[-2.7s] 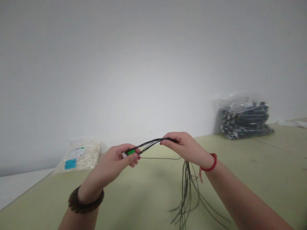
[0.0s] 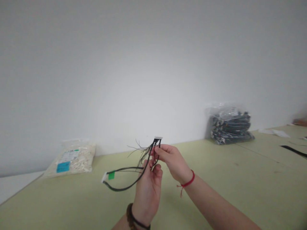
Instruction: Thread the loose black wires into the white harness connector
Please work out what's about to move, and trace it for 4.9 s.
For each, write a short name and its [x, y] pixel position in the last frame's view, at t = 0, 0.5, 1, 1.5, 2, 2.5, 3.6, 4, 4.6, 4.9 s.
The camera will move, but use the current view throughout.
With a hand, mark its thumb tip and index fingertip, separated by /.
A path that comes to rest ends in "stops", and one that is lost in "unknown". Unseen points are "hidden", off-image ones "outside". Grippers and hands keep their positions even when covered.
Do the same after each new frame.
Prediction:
black wire harness with white connectors and green tag: [144, 163] [162, 173] [150, 178] [157, 175] [154, 172] [155, 179] [159, 186] [160, 186] [157, 184] [158, 178]
left hand: [151, 159]/[152, 155] [155, 158]/[149, 159] [141, 155]/[138, 162] [152, 159]/[149, 164] [146, 155]/[147, 159] [152, 159]/[150, 160] [156, 160]/[154, 159] [155, 160]/[154, 156] [152, 159]/[150, 165] [146, 157]/[144, 156]
right hand: [154, 146]/[150, 153] [154, 153]/[156, 162] [160, 159]/[162, 162] [154, 165]/[152, 162] [156, 158]/[154, 156] [152, 163]/[154, 163] [156, 166]/[159, 169] [157, 165]/[154, 163] [159, 163]/[160, 163] [158, 160]/[160, 160]

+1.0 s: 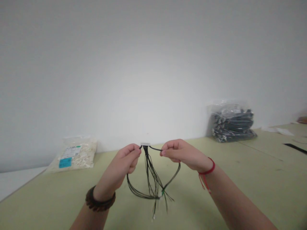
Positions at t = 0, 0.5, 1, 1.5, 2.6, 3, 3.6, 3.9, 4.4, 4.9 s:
black wire harness with white connectors and green tag: [151, 171] [158, 169] [155, 166] [156, 172] [160, 179] [160, 180] [158, 177] [159, 171] [157, 173] [157, 174]
left hand: [141, 149]/[139, 156] [153, 153]/[150, 158] [147, 149]/[148, 153] [153, 152]/[151, 155] [157, 154]/[155, 154] [156, 153]/[155, 150] [153, 153]/[151, 159] [147, 151]/[145, 150] [151, 153]/[151, 156] [153, 153]/[153, 155]
right hand: [161, 153]/[163, 157] [155, 159]/[153, 157] [157, 152]/[155, 150] [153, 157]/[155, 157] [157, 160]/[160, 162] [158, 158]/[155, 157] [160, 157]/[161, 157] [158, 154]/[161, 154] [156, 156]/[157, 159] [155, 157]/[154, 159]

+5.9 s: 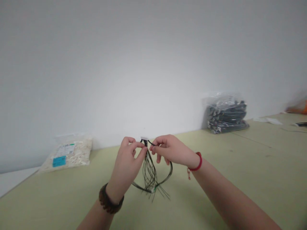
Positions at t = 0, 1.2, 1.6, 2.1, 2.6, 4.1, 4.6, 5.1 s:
black wire harness with white connectors and green tag: [150, 166] [146, 171] [146, 179] [131, 164] [150, 152] [141, 159] [139, 166] [128, 161]
left hand: [146, 146]/[145, 149] [149, 150]/[148, 148] [147, 145]/[148, 147] [108, 134]/[111, 131] unknown
right hand: [152, 149]/[152, 153] [151, 152]/[151, 154] [154, 150]/[152, 154] [153, 152]/[149, 153] [156, 134]/[153, 133] [166, 134]/[162, 136] [161, 131]/[158, 134] [156, 163]/[151, 161]

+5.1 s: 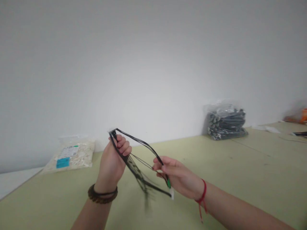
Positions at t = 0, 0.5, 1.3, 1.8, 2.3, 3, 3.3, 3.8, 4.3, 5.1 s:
black wire harness with white connectors and green tag: [137, 166] [138, 161] [155, 161] [159, 181] [156, 181] [135, 170] [128, 165] [121, 172] [126, 174] [149, 187]
right hand: [162, 168]/[157, 166] [172, 181]/[164, 174] [155, 149]/[152, 143] [146, 163]/[150, 147] [151, 162]/[151, 166] [149, 178]/[142, 193] [154, 184]/[149, 175] [167, 196]/[155, 184] [173, 175]/[170, 174] [156, 157]/[153, 158]

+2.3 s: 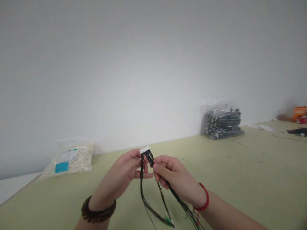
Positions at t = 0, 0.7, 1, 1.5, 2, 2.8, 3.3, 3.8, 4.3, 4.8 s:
black wire harness with white connectors and green tag: [158, 182] [137, 173] [130, 167] [123, 175] [128, 177] [152, 189] [161, 174] [164, 163] [167, 171] [164, 177]
left hand: [146, 156]/[147, 160] [127, 142]/[130, 147] [118, 146]/[119, 141] unknown
right hand: [152, 164]/[152, 167] [150, 179]/[144, 194] [156, 185]/[151, 176] [169, 196]/[157, 185] [174, 176]/[171, 175] [157, 159]/[155, 160] [165, 145]/[163, 149] [164, 145]/[164, 149] [165, 148]/[164, 151] [166, 151]/[166, 154]

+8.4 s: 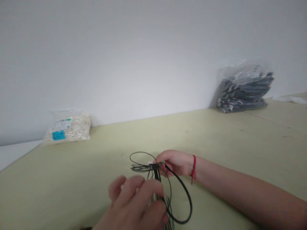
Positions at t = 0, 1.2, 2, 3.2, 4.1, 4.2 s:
black wire harness with white connectors and green tag: hidden [156, 186] [158, 189] [158, 191] [157, 187] [158, 187]

